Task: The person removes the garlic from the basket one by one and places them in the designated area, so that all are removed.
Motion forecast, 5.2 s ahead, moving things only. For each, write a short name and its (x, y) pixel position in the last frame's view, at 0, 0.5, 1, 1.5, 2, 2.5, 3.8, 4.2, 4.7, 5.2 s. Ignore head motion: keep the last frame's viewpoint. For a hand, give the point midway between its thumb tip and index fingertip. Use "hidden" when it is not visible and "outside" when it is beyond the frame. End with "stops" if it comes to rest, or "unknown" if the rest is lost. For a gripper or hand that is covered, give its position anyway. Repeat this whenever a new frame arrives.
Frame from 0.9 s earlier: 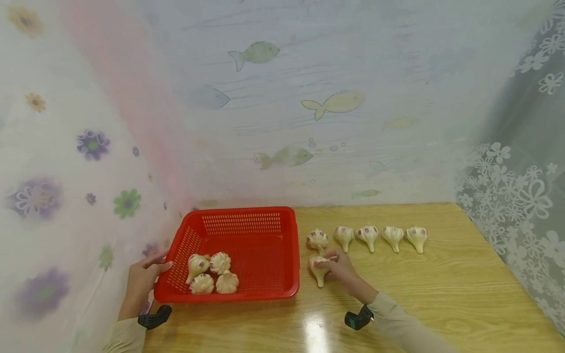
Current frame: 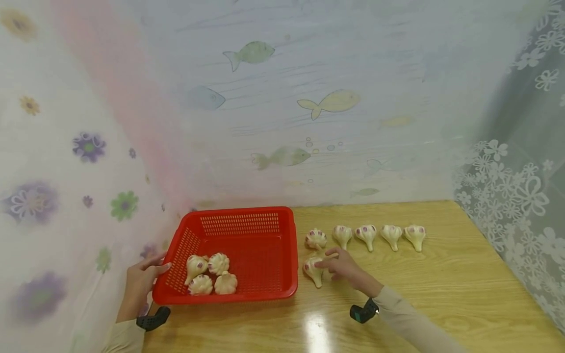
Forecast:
white garlic bulb with purple marks: (225, 283) (225, 283) (225, 283) (225, 283) (225, 283) (225, 283) (224, 285) (226, 285) (230, 282) (240, 264)
right hand: (318, 259) (317, 249) (301, 236) (271, 239) (246, 245) (233, 258) (219, 281) (216, 279) (219, 276) (231, 257)

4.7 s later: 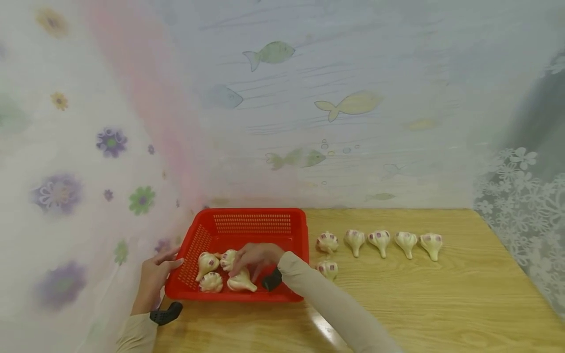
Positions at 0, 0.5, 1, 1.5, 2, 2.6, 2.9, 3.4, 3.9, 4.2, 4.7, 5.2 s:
white garlic bulb with purple marks: (240, 280) (251, 264) (269, 255) (286, 248) (306, 245) (327, 245) (333, 246) (342, 250) (349, 258) (351, 263) (357, 268) (360, 271)
right hand: (230, 274) (243, 256) (262, 245) (280, 238) (301, 235) (323, 234) (329, 236) (339, 239) (347, 247) (350, 253) (354, 258) (358, 262)

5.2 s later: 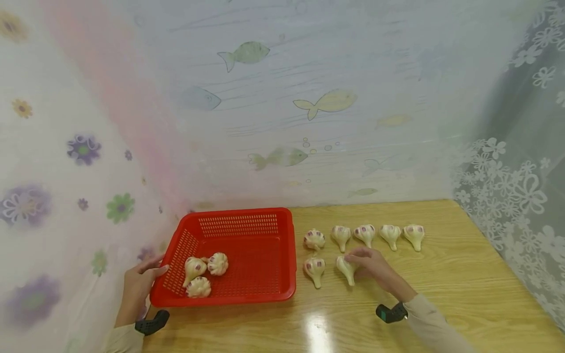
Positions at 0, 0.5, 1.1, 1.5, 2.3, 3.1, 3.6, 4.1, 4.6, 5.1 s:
right hand: (344, 258) (345, 258) (343, 259) (342, 259) (342, 256) (323, 239) (297, 236) (272, 236) (254, 242) (231, 249)

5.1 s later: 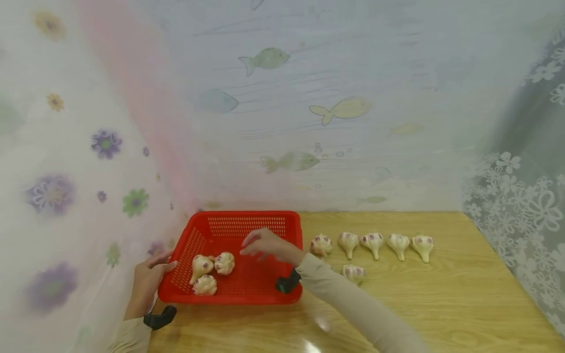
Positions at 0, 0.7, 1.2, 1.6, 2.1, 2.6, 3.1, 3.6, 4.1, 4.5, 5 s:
white garlic bulb with purple marks: (224, 263) (224, 263) (224, 265) (225, 266) (227, 269) (241, 261) (254, 256) (261, 252) (272, 246) (282, 241) (299, 236)
right hand: (240, 249) (225, 254) (218, 257) (218, 260) (220, 265) (232, 257) (246, 251) (253, 247) (264, 240) (275, 234) (293, 229)

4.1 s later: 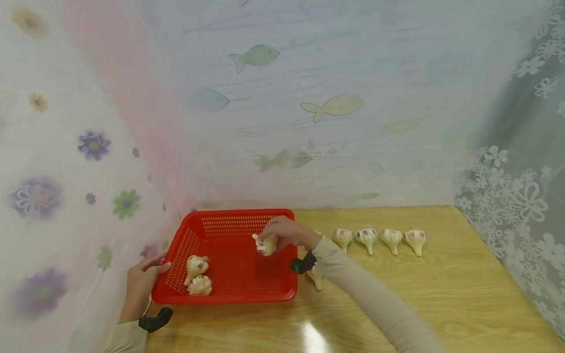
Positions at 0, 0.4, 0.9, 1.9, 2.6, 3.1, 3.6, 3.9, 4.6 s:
white garlic bulb with purple marks: (267, 244) (277, 239) (294, 234) (325, 240) (349, 248) (363, 258) (371, 264) (374, 267) (381, 279)
right hand: (258, 239) (270, 233) (287, 227) (321, 231) (343, 241) (358, 247) (367, 254) (371, 256) (377, 268)

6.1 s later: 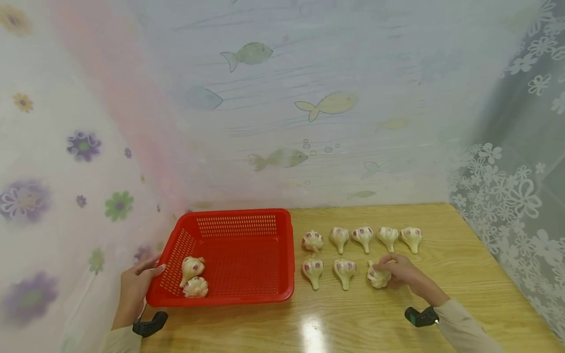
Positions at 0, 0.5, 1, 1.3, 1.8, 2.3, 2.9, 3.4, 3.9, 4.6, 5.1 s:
right hand: (375, 265) (376, 256) (359, 243) (345, 234) (313, 231) (285, 235) (249, 247) (221, 260) (199, 274) (183, 289) (180, 286)

